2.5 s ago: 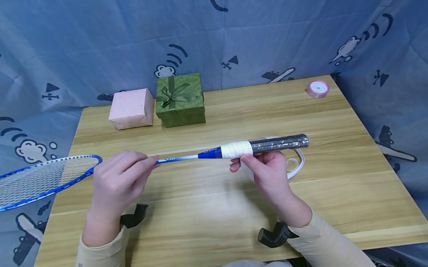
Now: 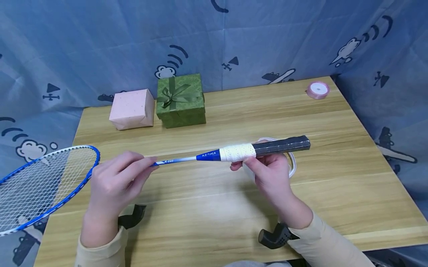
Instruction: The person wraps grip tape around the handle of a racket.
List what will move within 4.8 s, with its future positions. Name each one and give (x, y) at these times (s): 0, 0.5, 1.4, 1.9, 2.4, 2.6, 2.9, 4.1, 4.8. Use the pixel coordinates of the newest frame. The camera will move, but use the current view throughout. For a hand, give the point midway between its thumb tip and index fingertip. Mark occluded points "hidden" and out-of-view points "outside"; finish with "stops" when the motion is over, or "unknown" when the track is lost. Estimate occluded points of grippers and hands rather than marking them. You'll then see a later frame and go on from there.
blue and white badminton racket: (163, 162) (162, 161) (161, 161) (161, 163) (161, 161) (160, 161) (162, 156) (157, 137) (155, 127)
white grip tape: (246, 153) (245, 151) (245, 151) (245, 150) (246, 150) (246, 150) (247, 146) (239, 126) (237, 116)
left hand: (164, 163) (164, 163) (162, 161) (163, 164) (163, 162) (162, 161) (160, 156) (155, 140) (153, 128)
right hand: (252, 152) (249, 149) (251, 152) (249, 149) (251, 152) (250, 151) (251, 147) (246, 122) (244, 114)

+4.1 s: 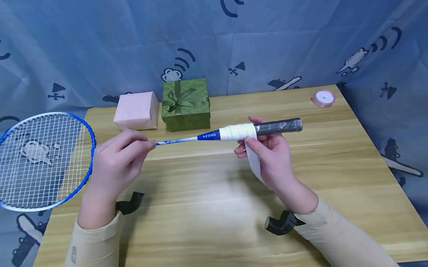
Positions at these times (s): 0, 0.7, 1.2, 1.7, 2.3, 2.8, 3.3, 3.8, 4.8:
blue and white badminton racket: (164, 142) (163, 133) (162, 133) (159, 137) stops
white grip tape: (247, 133) (245, 123) (246, 123) (243, 126) (245, 129) stops
left hand: (162, 145) (161, 134) (160, 134) (160, 139) (160, 138) (160, 139) (159, 144) (159, 141) (160, 139)

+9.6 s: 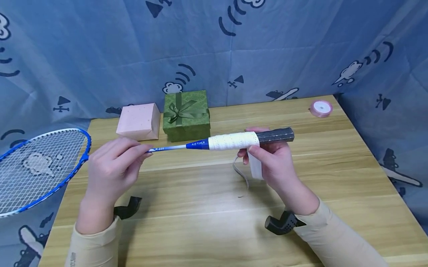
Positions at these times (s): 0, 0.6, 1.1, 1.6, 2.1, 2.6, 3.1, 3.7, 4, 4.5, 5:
blue and white badminton racket: (156, 150) (158, 151) (162, 148) (167, 143) (168, 144) (167, 144) stops
left hand: (159, 148) (160, 153) (165, 149) (170, 145) stops

